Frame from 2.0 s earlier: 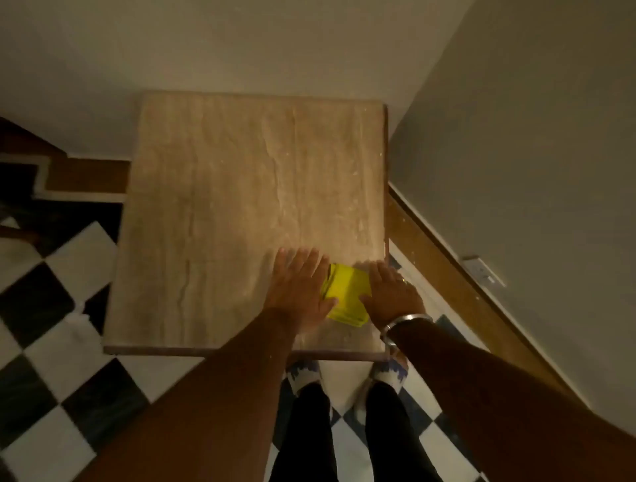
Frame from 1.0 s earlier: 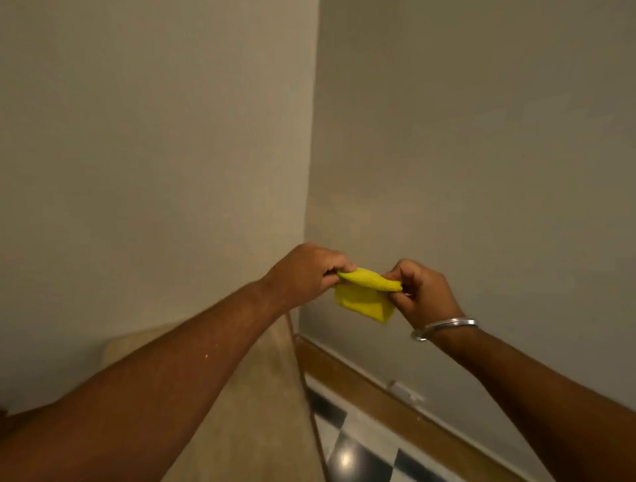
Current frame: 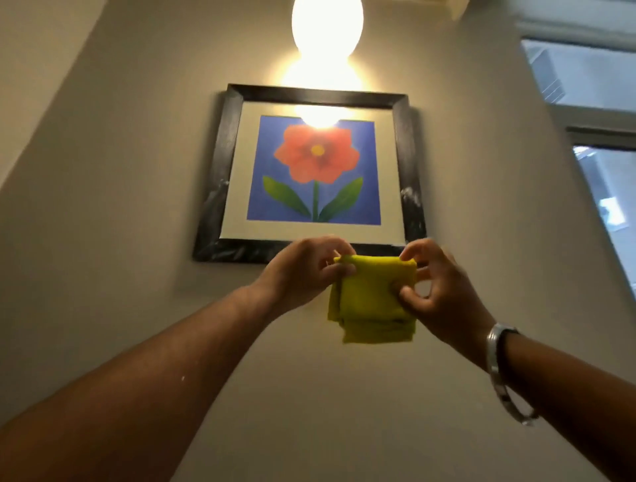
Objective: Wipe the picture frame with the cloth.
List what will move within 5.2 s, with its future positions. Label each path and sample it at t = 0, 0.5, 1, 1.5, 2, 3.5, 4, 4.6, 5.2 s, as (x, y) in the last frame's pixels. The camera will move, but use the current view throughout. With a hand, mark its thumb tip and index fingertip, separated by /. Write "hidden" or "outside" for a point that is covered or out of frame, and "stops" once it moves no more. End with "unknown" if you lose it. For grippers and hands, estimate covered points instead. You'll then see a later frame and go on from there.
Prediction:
yellow cloth: (375, 297) (387, 247) (401, 230) (405, 254) (395, 183) (399, 226) (393, 222) (392, 165) (394, 210)
left hand: (353, 267)/(351, 257) (375, 221)/(375, 220) (344, 230)/(336, 193) stops
right hand: (398, 286)/(400, 260) (390, 238)/(398, 223) (396, 236)/(401, 201) (407, 266)/(397, 228) (400, 190)/(392, 162) (401, 220)/(391, 208) (389, 216)/(398, 210) (398, 161)/(397, 150) (392, 203)/(388, 176)

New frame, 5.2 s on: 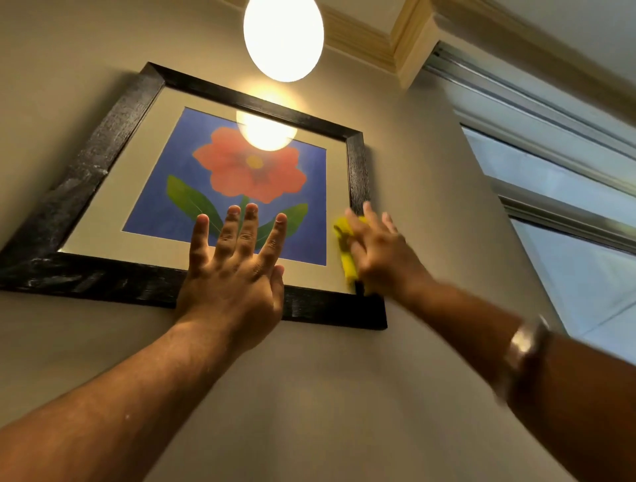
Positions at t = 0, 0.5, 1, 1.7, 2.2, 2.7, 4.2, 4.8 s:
yellow cloth: (349, 246) (365, 284) (351, 284) (353, 287) (321, 289) (218, 279) (301, 275) (190, 289)
left hand: (280, 260)/(277, 206) (281, 262)/(281, 209) (281, 264)/(282, 212) (96, 264)/(70, 183) (82, 265)/(81, 184) (86, 267)/(88, 187) (91, 269)/(88, 201) (142, 301)/(158, 229)
right hand: (348, 237)/(344, 205) (358, 287)/(347, 265) (355, 283)/(347, 277) (331, 308)/(331, 267) (319, 294)/(312, 276) (208, 317)/(212, 266) (266, 284)/(291, 241) (169, 305)/(191, 258)

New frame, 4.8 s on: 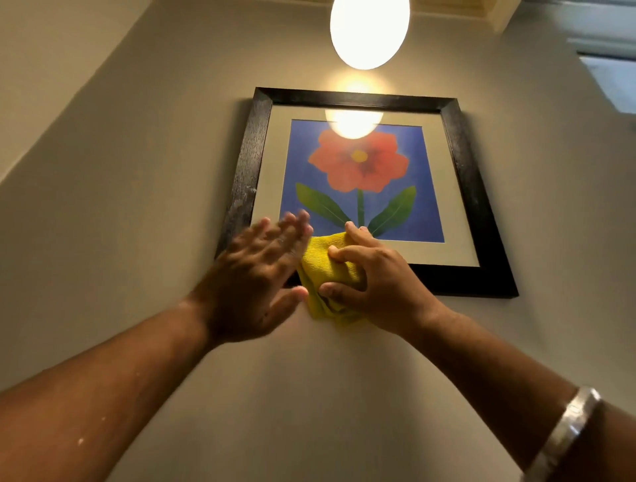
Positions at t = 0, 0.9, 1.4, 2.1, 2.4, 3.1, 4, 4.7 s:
yellow cloth: (330, 272) (347, 273) (273, 243) (277, 183) (268, 231) (275, 190) (222, 270) (233, 288)
left hand: (302, 284)/(301, 227) (334, 261)/(321, 221) (276, 234)/(250, 193) (276, 183)/(259, 149) (269, 221)/(253, 180) (276, 179)/(258, 144) (219, 269)/(223, 215) (230, 290)/(238, 233)
right hand: (320, 285)/(325, 247) (384, 225)/(384, 193) (384, 227)/(384, 193) (385, 229)/(384, 195) (384, 231)/(383, 195) (384, 232)/(383, 198) stops

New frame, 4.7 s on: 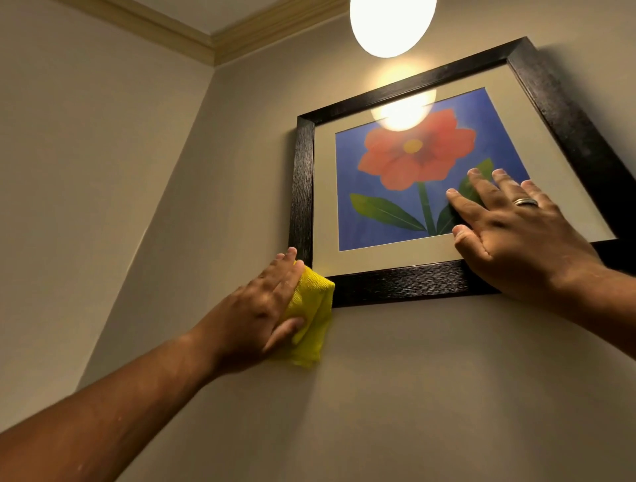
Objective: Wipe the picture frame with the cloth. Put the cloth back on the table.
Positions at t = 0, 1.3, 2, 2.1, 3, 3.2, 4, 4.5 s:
yellow cloth: (306, 313) (302, 300) (306, 280) (354, 287) (392, 284) (385, 284) (210, 359) outside
left hand: (303, 316)/(302, 258) (312, 278)/(306, 275) (315, 281)/(288, 240) (358, 293)/(328, 245) (380, 278)/(372, 233) (374, 276)/(368, 222) (177, 341)/(190, 321) outside
right hand: (459, 225)/(452, 187) (460, 226)/(453, 188) (473, 212)/(448, 182) (492, 203)/(458, 171) (448, 237)/(437, 217) (414, 244)/(425, 220) (234, 351)/(232, 326) outside

